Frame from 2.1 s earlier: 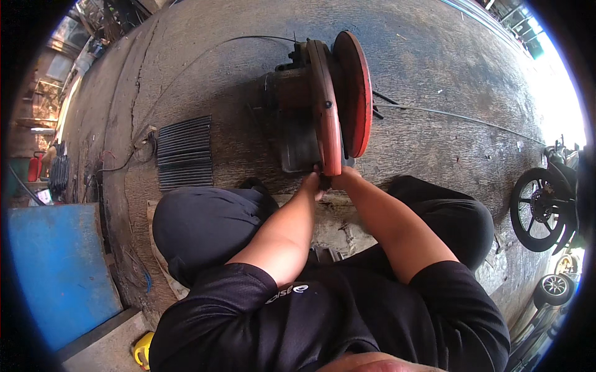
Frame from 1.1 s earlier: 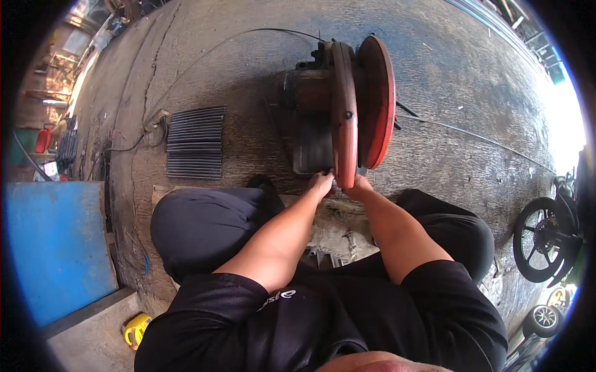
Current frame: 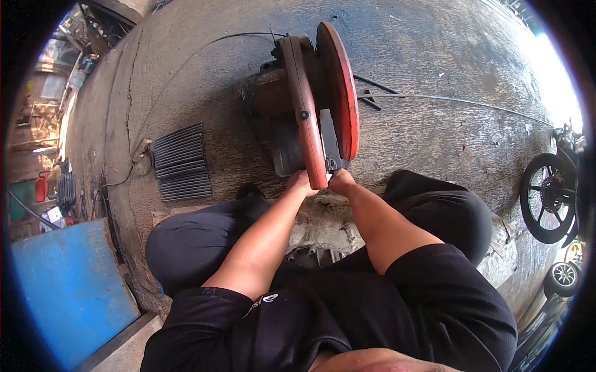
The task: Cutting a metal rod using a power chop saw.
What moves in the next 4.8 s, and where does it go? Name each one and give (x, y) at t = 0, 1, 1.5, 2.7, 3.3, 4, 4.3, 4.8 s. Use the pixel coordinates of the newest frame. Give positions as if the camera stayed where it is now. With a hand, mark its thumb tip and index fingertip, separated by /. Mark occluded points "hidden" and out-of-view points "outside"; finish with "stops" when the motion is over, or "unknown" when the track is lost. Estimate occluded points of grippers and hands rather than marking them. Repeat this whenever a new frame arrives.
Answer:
left hand: (323, 179)/(316, 170) (293, 116)/(290, 119) (327, 120)/(324, 126) (324, 119)/(287, 93) (327, 134)/(295, 111) stops
right hand: (326, 178)/(333, 181) (330, 153)/(341, 148) (335, 116)/(341, 108) (337, 78)/(354, 62) (339, 94)/(357, 75) stops

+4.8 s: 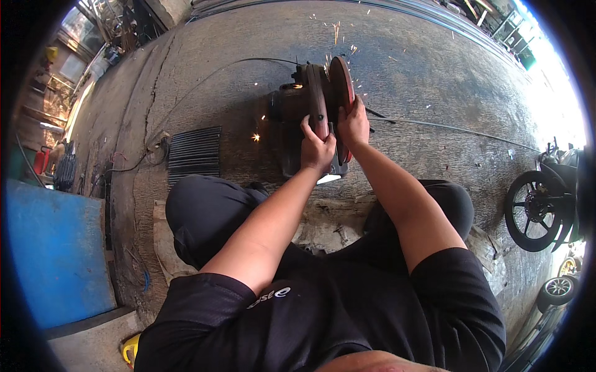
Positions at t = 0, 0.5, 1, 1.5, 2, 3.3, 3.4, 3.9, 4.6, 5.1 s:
left hand: (331, 135)/(309, 115) (331, 135)/(309, 116) (331, 135)/(310, 117) (331, 135)/(310, 117) (330, 135)/(309, 117) (330, 137)/(308, 117) (330, 137)/(308, 117) (330, 137)/(308, 117) (331, 136)/(322, 114) (330, 137)/(321, 115)

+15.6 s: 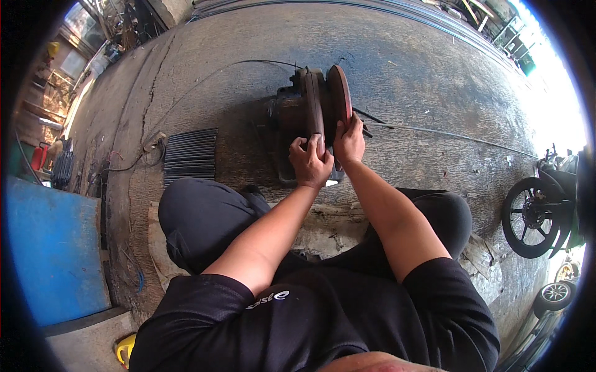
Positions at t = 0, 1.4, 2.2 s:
left hand: (326, 153)/(318, 135) (326, 153)/(308, 140) (327, 117)/(313, 127)
right hand: (341, 122)/(354, 113) (341, 122)/(354, 112) (343, 78)/(355, 75)

